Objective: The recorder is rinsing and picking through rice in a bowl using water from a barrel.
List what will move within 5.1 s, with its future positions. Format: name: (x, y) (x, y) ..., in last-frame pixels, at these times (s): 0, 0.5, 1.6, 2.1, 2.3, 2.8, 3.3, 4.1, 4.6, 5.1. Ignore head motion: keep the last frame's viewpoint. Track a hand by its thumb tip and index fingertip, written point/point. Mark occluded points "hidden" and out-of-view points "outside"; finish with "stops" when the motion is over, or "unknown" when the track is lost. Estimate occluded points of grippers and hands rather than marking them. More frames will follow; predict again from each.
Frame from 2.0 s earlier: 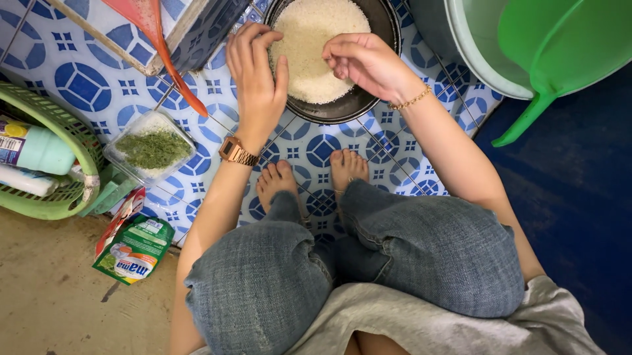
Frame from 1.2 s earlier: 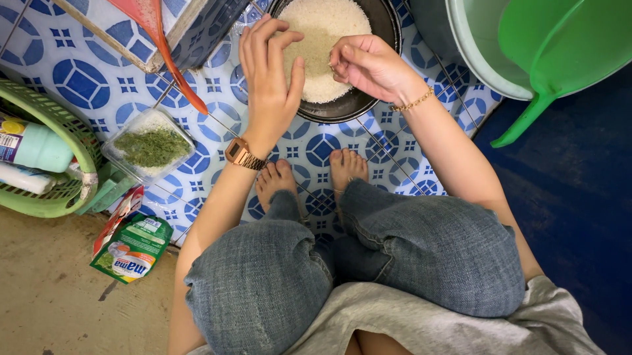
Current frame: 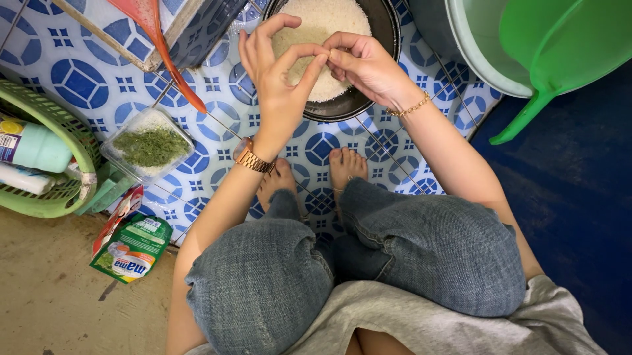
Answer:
left hand: (325, 60)/(319, 56) (328, 59)/(319, 56) (307, 49)/(312, 46) (237, 22)/(255, 26) (270, 31)/(258, 28) (289, 47)/(271, 19) (288, 47)/(270, 19) (281, 47)/(266, 21) stops
right hand: (332, 53)/(320, 55) (330, 54)/(321, 57) (332, 54)/(324, 58) (331, 46)/(324, 53) (327, 56)/(334, 53) (332, 53)/(332, 42) (329, 62)/(326, 58) (345, 44)/(338, 37) (323, 82)/(318, 77) (322, 85)/(321, 81)

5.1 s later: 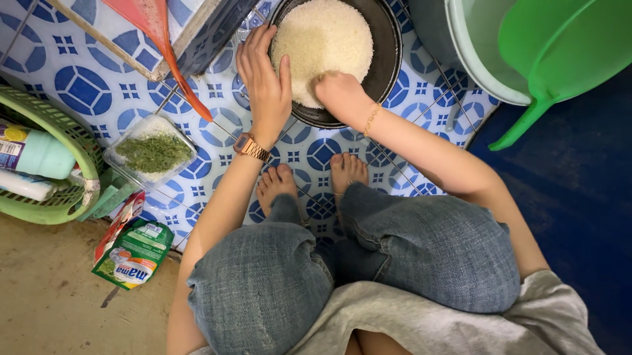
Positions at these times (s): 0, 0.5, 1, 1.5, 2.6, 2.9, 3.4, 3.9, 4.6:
left hand: (286, 55)/(270, 29) (286, 55)/(272, 31) (286, 56)/(272, 31) (285, 56)/(272, 30) (316, 63)/(315, 56) (315, 65)/(312, 60) (259, 44)/(251, 43) (257, 52)/(252, 41) (270, 55)/(260, 27)
right hand: (325, 91)/(323, 87) (357, 40)/(358, 27) (328, 51)/(332, 39) (329, 49)/(332, 43) (329, 57)/(325, 58) (326, 61)/(322, 62) (336, 49)/(334, 50) (326, 52)/(330, 46) (286, 52)/(284, 38)

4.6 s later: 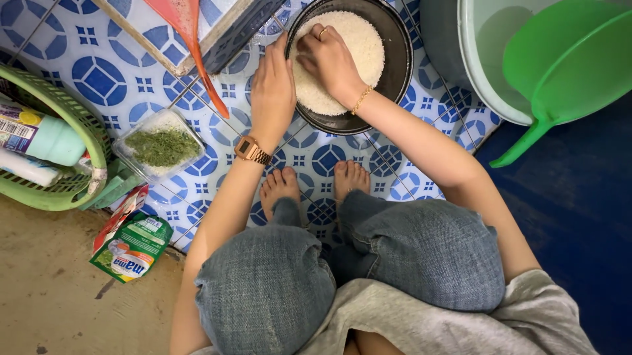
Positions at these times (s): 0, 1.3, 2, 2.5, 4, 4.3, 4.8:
left hand: (289, 60)/(282, 33) (316, 63)/(314, 43) (335, 69)/(327, 67) (295, 50)/(285, 47) (288, 69)/(283, 22) stops
right hand: (303, 59)/(302, 46) (349, 58)/(342, 64) (342, 67)/(337, 69) (352, 57)/(349, 57) (348, 38)/(343, 13) (333, 54)/(320, 44) (356, 45)/(344, 40)

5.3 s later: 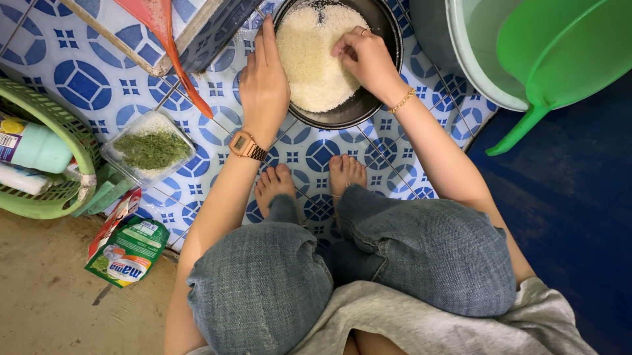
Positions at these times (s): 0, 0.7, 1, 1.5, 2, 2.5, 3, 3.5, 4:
left hand: (272, 66)/(264, 17) (272, 66)/(262, 18) (284, 58)/(286, 25) (316, 74)/(316, 64) (313, 72)/(309, 68) (260, 52)/(249, 50) (295, 60)/(265, 22) (284, 61)/(265, 22) (281, 60)/(266, 21)
right hand: (341, 56)/(336, 52) (336, 63)/(338, 57) (337, 65)/(336, 59) (329, 71)/(323, 67) (327, 70)/(321, 68) (337, 65)/(340, 62) (336, 52)/(359, 15) (345, 32)/(337, 13) (317, 41)/(312, 31)

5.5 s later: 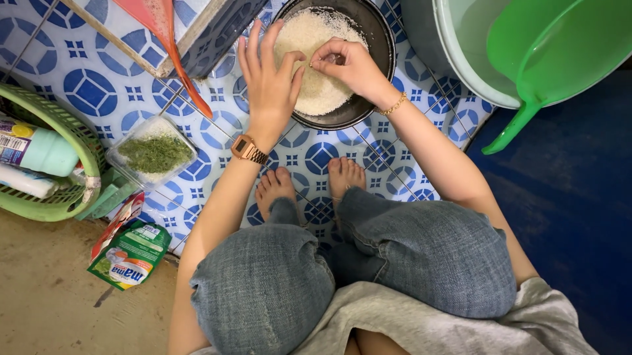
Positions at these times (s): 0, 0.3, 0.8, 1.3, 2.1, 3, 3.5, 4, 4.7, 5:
left hand: (300, 67)/(298, 59) (304, 69)/(300, 63) (302, 66)/(296, 64) (252, 55)/(244, 57) (275, 60)/(256, 23) (274, 63)/(256, 24) (272, 69)/(257, 28) stops
right hand: (314, 67)/(314, 64) (313, 71)/(314, 68) (314, 69)/(314, 66) (327, 54)/(330, 58) (303, 36)/(301, 19) (317, 26)/(308, 15) (318, 92)/(310, 75) (338, 73)/(344, 33) (348, 44)/(334, 25) (334, 47)/(333, 33)

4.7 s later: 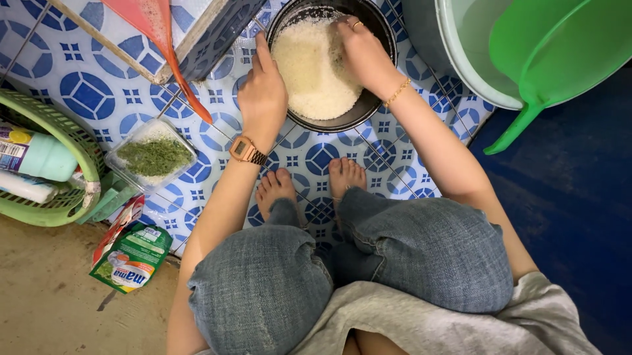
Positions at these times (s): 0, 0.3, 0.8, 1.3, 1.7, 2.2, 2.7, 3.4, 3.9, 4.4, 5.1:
left hand: (273, 69)/(255, 31) (273, 68)/(254, 32) (271, 71)/(254, 30) (272, 70)/(254, 32) (273, 67)/(254, 32) (283, 65)/(265, 25) (304, 68)/(301, 59) (303, 67)/(298, 62) (302, 69)/(296, 66) (313, 83)/(301, 62) (265, 46)/(253, 49)
right hand: (347, 45)/(332, 26) (332, 49)/(331, 34) (318, 54)/(315, 45) (317, 55)/(315, 47) (317, 53)/(317, 47) (316, 58)/(314, 54) (314, 64)/(309, 66) (312, 63)/(310, 67) (320, 59)/(316, 62) (326, 62)/(319, 68) (333, 56)/(330, 60)

